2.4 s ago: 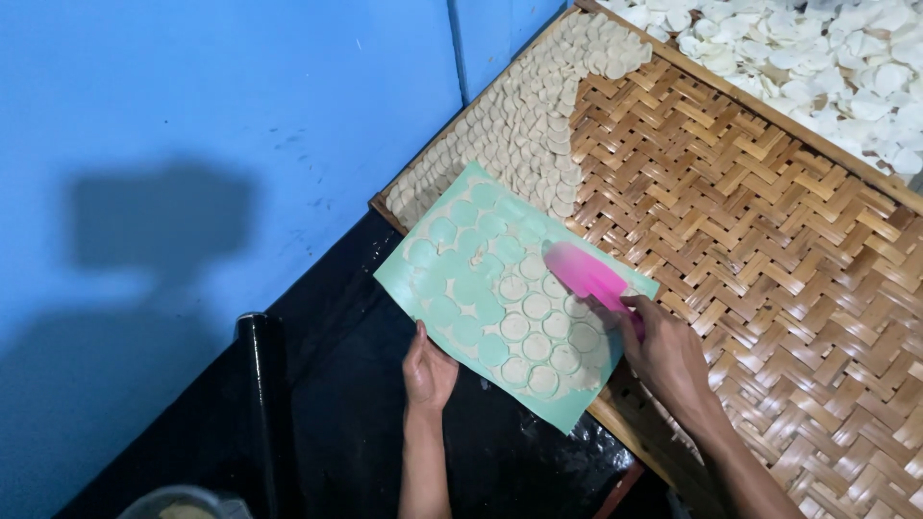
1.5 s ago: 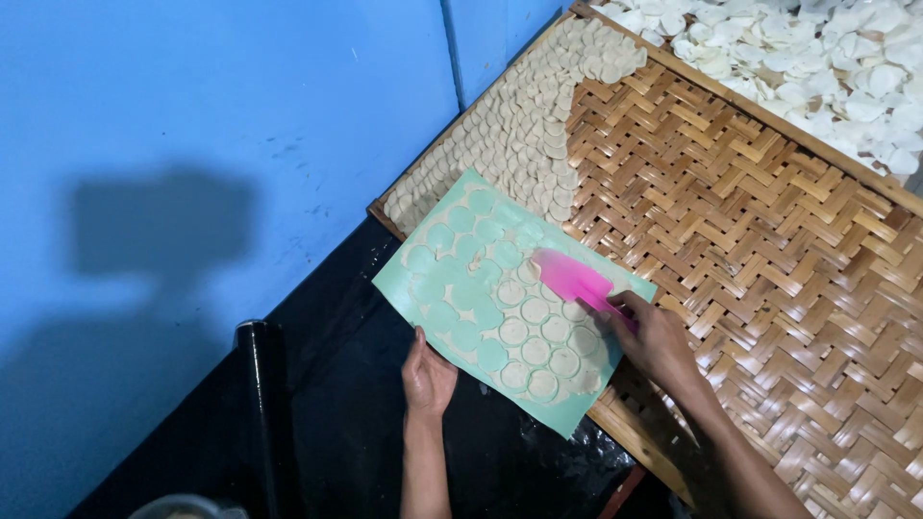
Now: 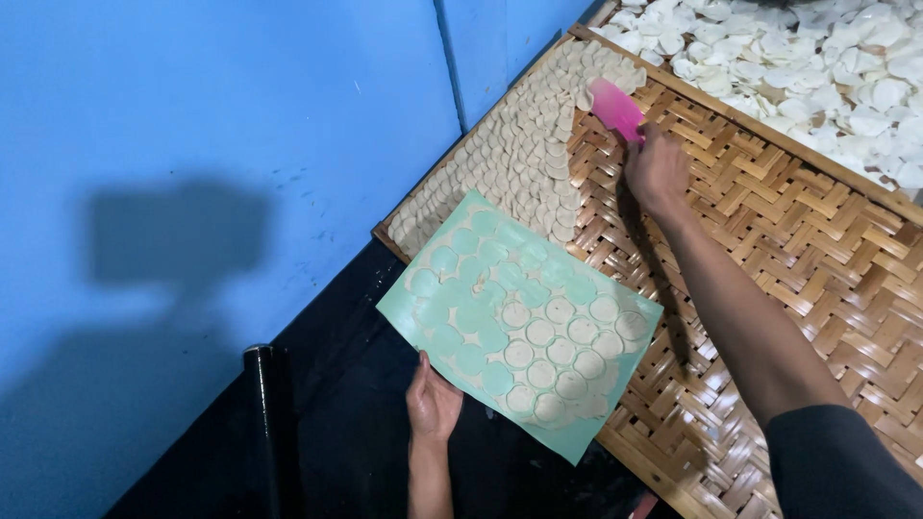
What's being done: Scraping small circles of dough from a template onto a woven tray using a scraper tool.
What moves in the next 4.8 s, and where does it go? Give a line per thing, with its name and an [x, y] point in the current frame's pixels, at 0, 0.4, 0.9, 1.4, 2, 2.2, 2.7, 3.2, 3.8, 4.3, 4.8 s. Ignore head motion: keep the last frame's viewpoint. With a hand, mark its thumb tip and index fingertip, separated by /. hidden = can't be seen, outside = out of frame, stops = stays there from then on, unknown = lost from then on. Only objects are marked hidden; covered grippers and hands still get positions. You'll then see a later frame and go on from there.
pink plastic spatula: [620, 114] [614, 171] [576, 316] [571, 304] [558, 300] [578, 278] [569, 307] [561, 312] [614, 185] [629, 121] [646, 118]
small dough circle: [516, 314] [516, 314] [516, 314] [516, 314] [516, 314] [516, 314] [516, 314] [517, 300] [581, 162] [596, 101] [595, 102]
right hand: [631, 140]/[640, 132] [637, 209]/[642, 193] [617, 352]/[616, 335] [609, 342]/[609, 324] [599, 331]/[593, 313] [607, 316]/[609, 299] [606, 337]/[605, 320] [604, 341]/[597, 327] [634, 226]/[639, 215] [636, 152]/[644, 147] [660, 162]/[666, 149]

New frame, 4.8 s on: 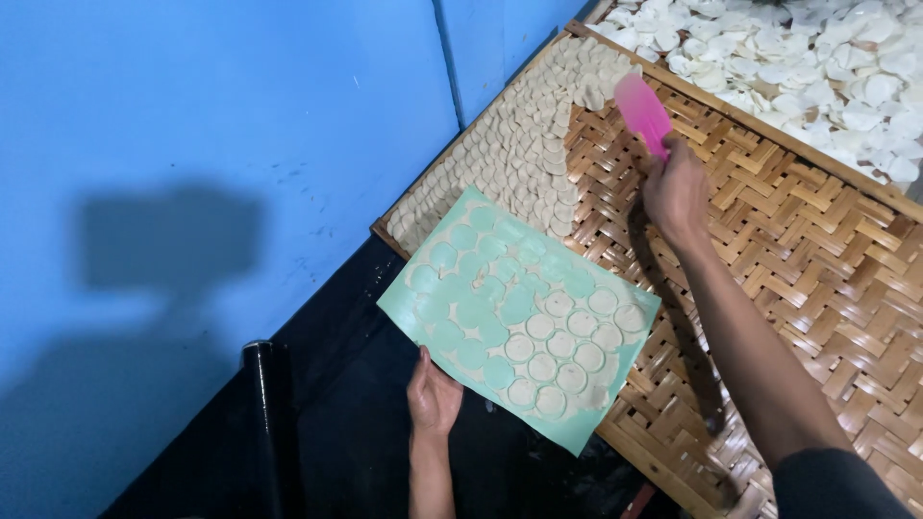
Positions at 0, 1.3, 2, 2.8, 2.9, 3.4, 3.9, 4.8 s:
pink plastic spatula: [645, 114] [621, 317] [623, 314] [605, 316] [602, 314] [621, 218] [603, 123] [640, 246]
small dough circle: [558, 304] [558, 304] [558, 304] [562, 298] [558, 300] [587, 196] [576, 102] hidden
left hand: [421, 347]/[441, 322] [422, 351]/[443, 324] [420, 352]/[440, 325] [420, 352]/[440, 324] [421, 351]/[442, 325] [421, 352]/[440, 325] [420, 351]/[440, 325] [452, 361]/[457, 334]
right hand: [659, 157]/[665, 144] [649, 353]/[660, 344] [651, 351]/[663, 339] [645, 354]/[641, 346] [647, 351]/[640, 346] [643, 254]/[645, 251] [613, 151]/[622, 147] [662, 292]/[668, 274]

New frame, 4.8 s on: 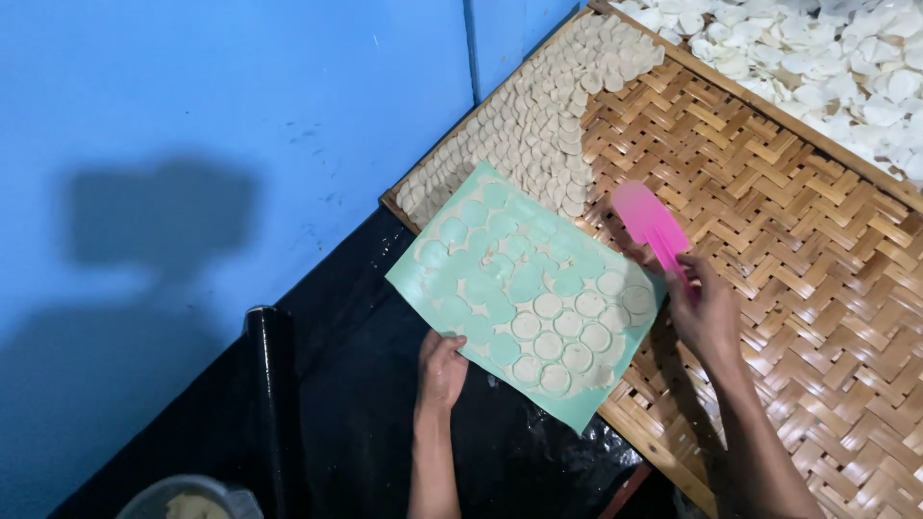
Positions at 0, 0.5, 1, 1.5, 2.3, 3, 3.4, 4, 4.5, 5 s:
pink plastic spatula: [655, 231] [685, 277] [691, 287] [670, 359] [669, 265] [538, 292] [504, 291] [552, 372] [545, 358] [620, 311]
green template sheet: [526, 296] [541, 309] [542, 299] [607, 240] [536, 329] [552, 339] [552, 345] [548, 343] [549, 358] [535, 344]
left hand: [458, 337]/[463, 311] [442, 330]/[466, 316] [412, 304]/[431, 297] [482, 351]/[486, 335] [420, 329]/[460, 314] [450, 336]/[472, 313] [441, 330]/[473, 313] [427, 327]/[472, 316] [461, 316]/[480, 308] [459, 321]/[464, 308]
right hand: [674, 278]/[681, 260] [673, 321]/[696, 318] [675, 329]/[652, 337] [673, 365]/[645, 361] [636, 322]/[624, 310] [588, 331]/[579, 304] [550, 310]/[542, 290] [605, 360]/[572, 348] [597, 366]/[582, 349] [659, 361]/[662, 338]

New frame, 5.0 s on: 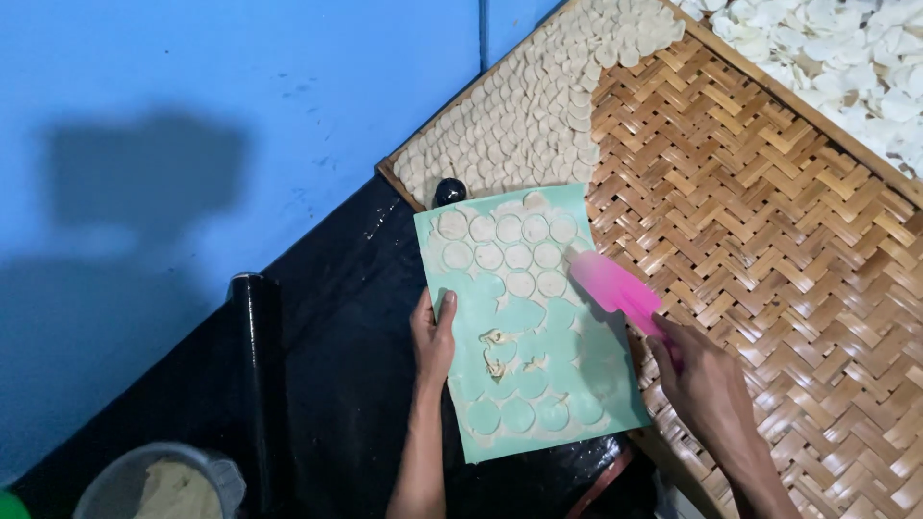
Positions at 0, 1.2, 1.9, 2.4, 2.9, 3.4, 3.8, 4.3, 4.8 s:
pink plastic spatula: [617, 291] [589, 298] [653, 121] [646, 87] [644, 109] [593, 271] [569, 277] [561, 277] [561, 284]
green template sheet: [528, 321] [528, 322] [536, 320] [540, 322] [537, 322] [519, 305] [517, 303] [524, 307] [527, 307]
small dough circle: [551, 284] [550, 284] [632, 87] [625, 54] hidden hidden hidden hidden hidden
left hand: [451, 294]/[457, 282] [446, 291]/[457, 282] [449, 287]/[462, 287] [454, 291]/[464, 288] [441, 303]/[453, 285] [426, 286]/[440, 276] stops
right hand: [653, 343]/[658, 320] [633, 337]/[625, 320] [668, 161]/[675, 152] [658, 122]/[667, 114] [665, 165]/[671, 138] [629, 321]/[634, 298] [602, 324]/[605, 301] [600, 319]/[599, 302] [602, 327]/[597, 311]

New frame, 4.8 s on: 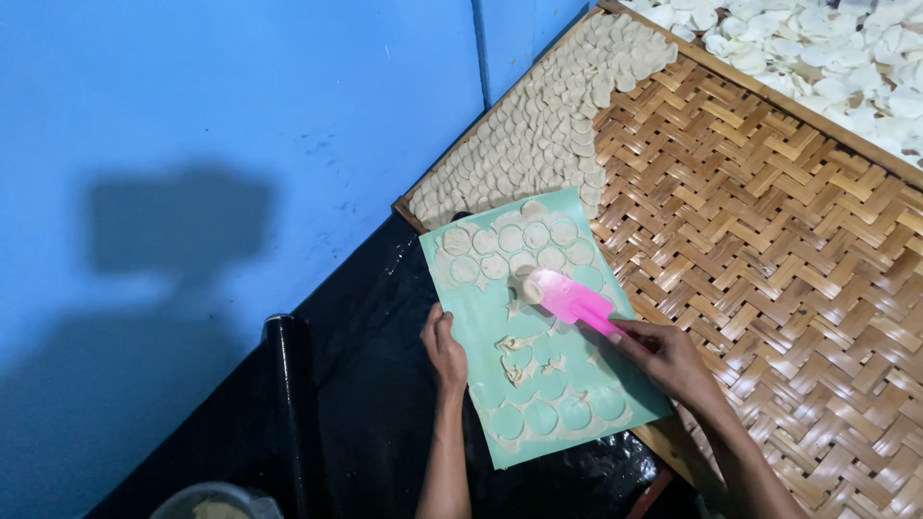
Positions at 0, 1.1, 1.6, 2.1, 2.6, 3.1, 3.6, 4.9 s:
pink plastic spatula: [574, 301] [555, 299] [539, 329] [577, 301] [549, 304] [640, 149] [637, 120] [603, 266]
small dough circle: [531, 290] [507, 299] [507, 299] [507, 299] [503, 296] [607, 124] [600, 101] hidden
right hand: [618, 341]/[613, 325] [607, 340]/[602, 315] [593, 364]/[581, 335] [619, 339]/[616, 319] [594, 343]/[588, 325] [658, 190]/[664, 179] [650, 151]/[660, 140] [635, 311]/[637, 288]

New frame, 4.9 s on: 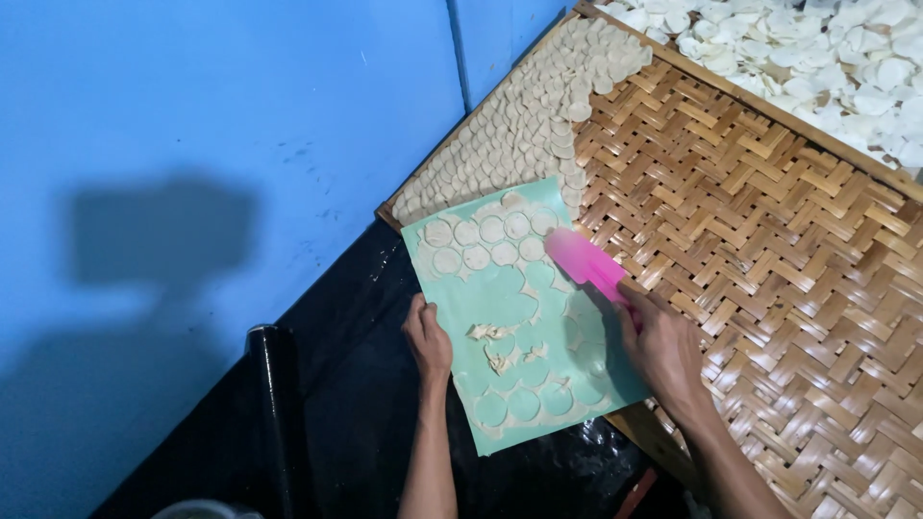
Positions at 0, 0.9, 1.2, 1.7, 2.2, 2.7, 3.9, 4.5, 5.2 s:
pink plastic spatula: [588, 265] [575, 267] [572, 270] [617, 173] [614, 144] [592, 232] [613, 257] [600, 261] [619, 222]
small dough circle: [532, 249] [529, 251] [527, 252] [585, 147] [576, 127] hidden hidden hidden hidden
small dough circle: [561, 249] [561, 249] [561, 249] [561, 249] [561, 249] [561, 249] [561, 249] [562, 242] [580, 198]
right hand: [621, 309]/[622, 286] [606, 302]/[606, 286] [611, 313]/[608, 295] [634, 213]/[642, 201] [633, 175]/[639, 163] [627, 274]/[630, 253] [638, 295]/[646, 280] [626, 303]/[633, 289] [647, 269]/[648, 258]

